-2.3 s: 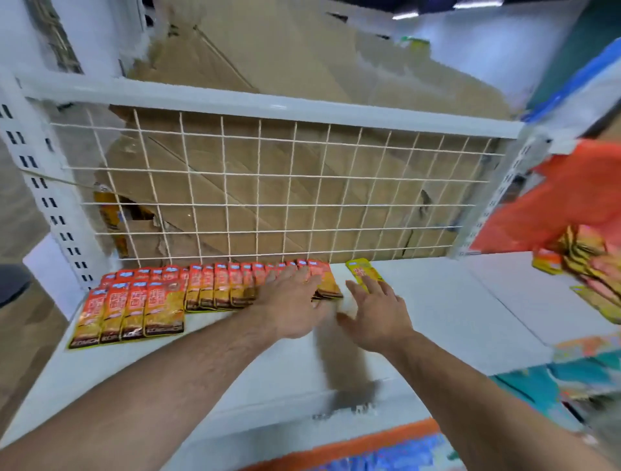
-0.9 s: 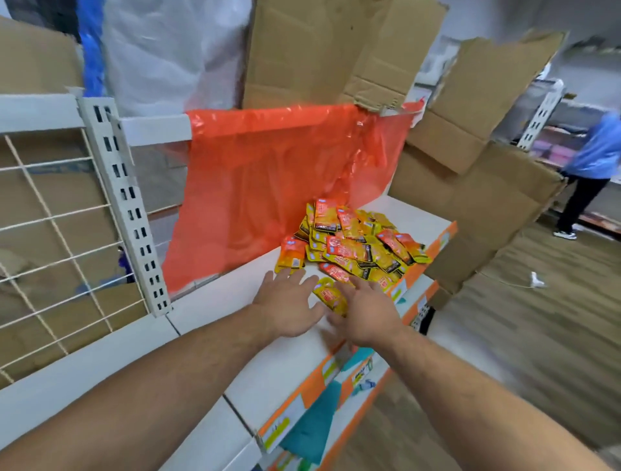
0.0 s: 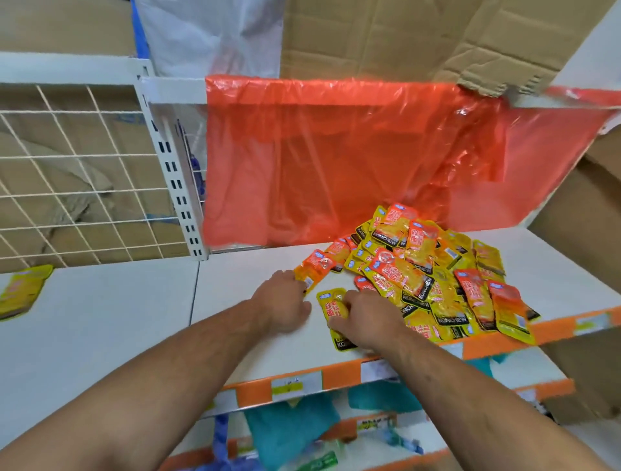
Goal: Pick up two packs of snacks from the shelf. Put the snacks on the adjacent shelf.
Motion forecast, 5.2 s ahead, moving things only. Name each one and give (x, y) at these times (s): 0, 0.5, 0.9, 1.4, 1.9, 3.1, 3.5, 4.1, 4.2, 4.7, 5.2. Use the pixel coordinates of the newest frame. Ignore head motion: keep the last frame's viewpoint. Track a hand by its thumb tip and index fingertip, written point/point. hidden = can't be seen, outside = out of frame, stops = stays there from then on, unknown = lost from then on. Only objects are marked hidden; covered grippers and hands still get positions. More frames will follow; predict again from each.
red snack pack: (312, 270) (305, 282) (295, 304) (255, 299) (116, 323) outside outside outside outside outside outside
yellow snack pack: (336, 317) (334, 314) (334, 313) (293, 295) (161, 309) (40, 290) (43, 292) (25, 296) (13, 301) (10, 294) (10, 294)
left hand: (309, 299)/(301, 289) (298, 297)/(288, 279) (292, 294)/(287, 300) (243, 308)/(242, 301) (86, 337)/(81, 327) outside outside outside outside outside outside
right hand: (328, 316)/(344, 302) (324, 323)/(348, 300) (325, 321)/(347, 297) (293, 303)/(298, 295) (158, 318)/(166, 307) (31, 293)/(38, 286) (28, 298)/(45, 292) outside/(11, 280) outside outside outside

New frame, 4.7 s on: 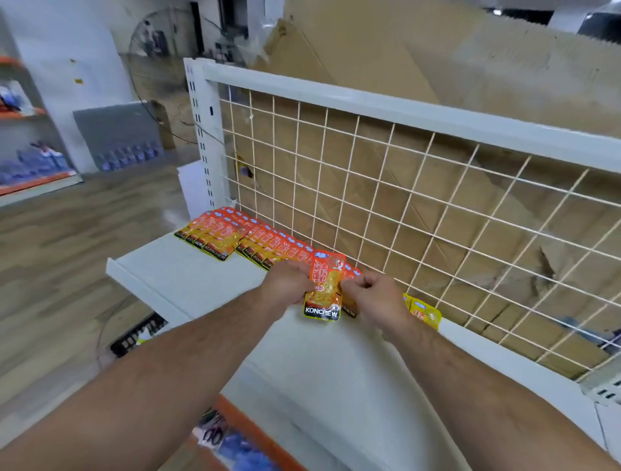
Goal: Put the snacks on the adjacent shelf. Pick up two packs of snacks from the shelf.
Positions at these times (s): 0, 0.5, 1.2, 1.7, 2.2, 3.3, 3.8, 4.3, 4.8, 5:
red snack pack: (325, 285) (264, 250) (237, 245) (238, 249) (238, 250) hidden hidden hidden hidden hidden
left hand: (312, 288)/(309, 279) (240, 248)/(242, 238) (199, 217)/(209, 203) (202, 220)/(211, 205) (214, 230)/(226, 212) outside/(559, 462) outside outside outside outside
right hand: (341, 282)/(345, 291) (255, 251)/(257, 257) (232, 244)/(229, 248) (236, 242)/(238, 245) (233, 235)/(245, 239) outside outside outside outside outside

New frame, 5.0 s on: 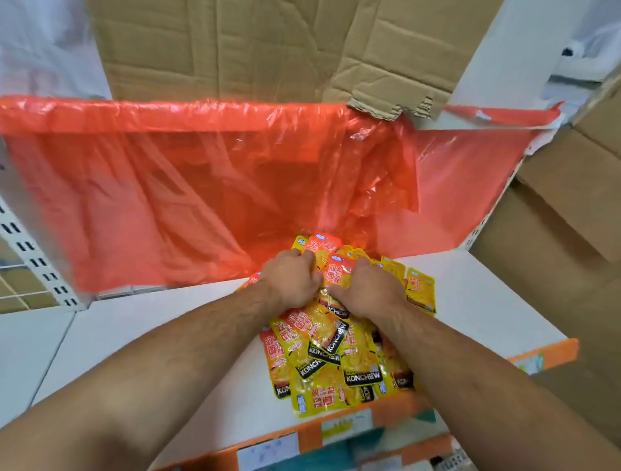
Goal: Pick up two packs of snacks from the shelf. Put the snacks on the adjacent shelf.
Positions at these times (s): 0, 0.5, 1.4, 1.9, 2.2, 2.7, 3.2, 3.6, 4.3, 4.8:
red snack pack: (321, 252) (319, 253) (228, 282) outside outside outside outside outside outside outside
red snack pack: (337, 281) (350, 277) (264, 279) (29, 380) outside outside outside outside outside outside
left hand: (319, 272)/(308, 263) (310, 267)/(300, 253) (216, 294)/(212, 291) outside outside outside outside outside outside outside
right hand: (329, 284)/(362, 264) (347, 280)/(370, 263) (269, 277)/(280, 277) (39, 382)/(42, 381) outside outside outside outside outside outside

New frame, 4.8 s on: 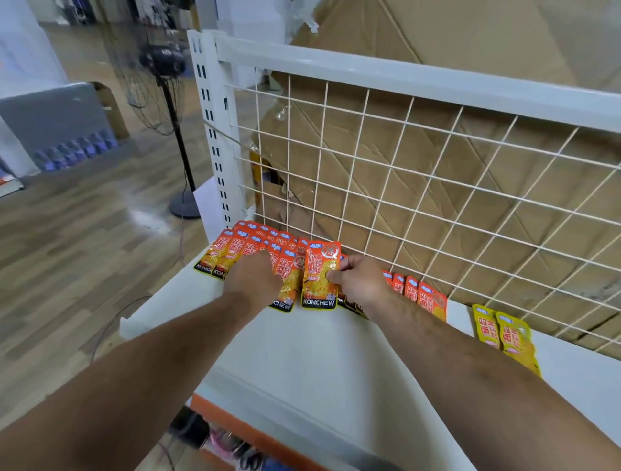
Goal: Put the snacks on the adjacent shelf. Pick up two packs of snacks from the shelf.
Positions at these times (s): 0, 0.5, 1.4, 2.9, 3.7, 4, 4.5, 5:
red snack pack: (321, 275) (302, 287) (292, 289) hidden hidden hidden hidden hidden
left hand: (275, 273)/(268, 269) (278, 252)/(280, 230) (275, 261)/(281, 232) outside outside outside outside outside
right hand: (328, 274)/(338, 273) (312, 285)/(316, 287) (317, 287)/(328, 281) outside outside outside outside unknown

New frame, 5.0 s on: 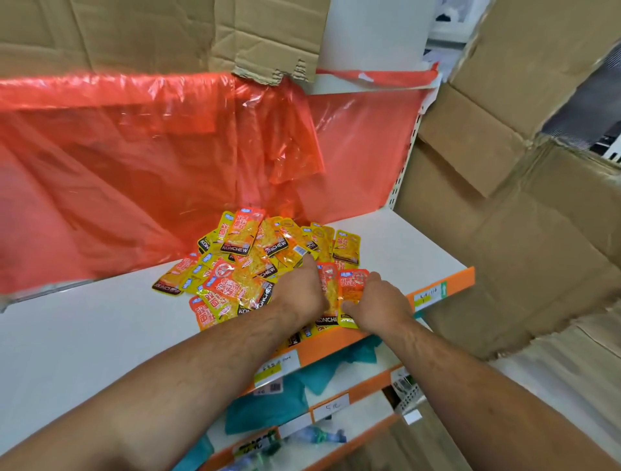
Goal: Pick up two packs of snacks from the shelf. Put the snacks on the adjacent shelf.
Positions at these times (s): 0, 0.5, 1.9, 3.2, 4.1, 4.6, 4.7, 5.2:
red snack pack: (327, 292) (314, 271) outside outside outside hidden hidden hidden
red snack pack with yellow bottom edge: (351, 295) (355, 267) outside outside outside outside outside outside
left hand: (320, 298)/(308, 270) (303, 284)/(296, 282) outside outside outside outside outside outside
right hand: (340, 301)/(366, 284) (353, 275)/(355, 277) outside outside outside outside outside outside

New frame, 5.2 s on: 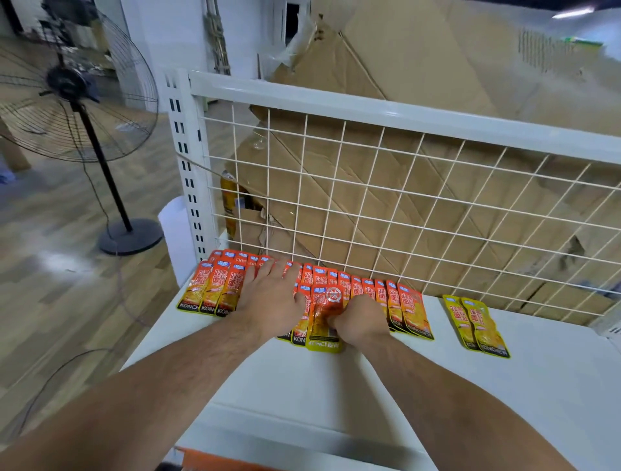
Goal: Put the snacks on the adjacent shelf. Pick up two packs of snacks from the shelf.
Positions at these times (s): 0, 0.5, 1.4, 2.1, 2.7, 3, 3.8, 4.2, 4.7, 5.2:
left hand: (302, 288)/(297, 258) (307, 293)/(303, 262) (477, 359)/(469, 321) outside outside outside outside outside outside outside
right hand: (330, 317)/(340, 322) (338, 311)/(344, 309) (479, 377)/(499, 337) outside outside outside outside outside outside outside

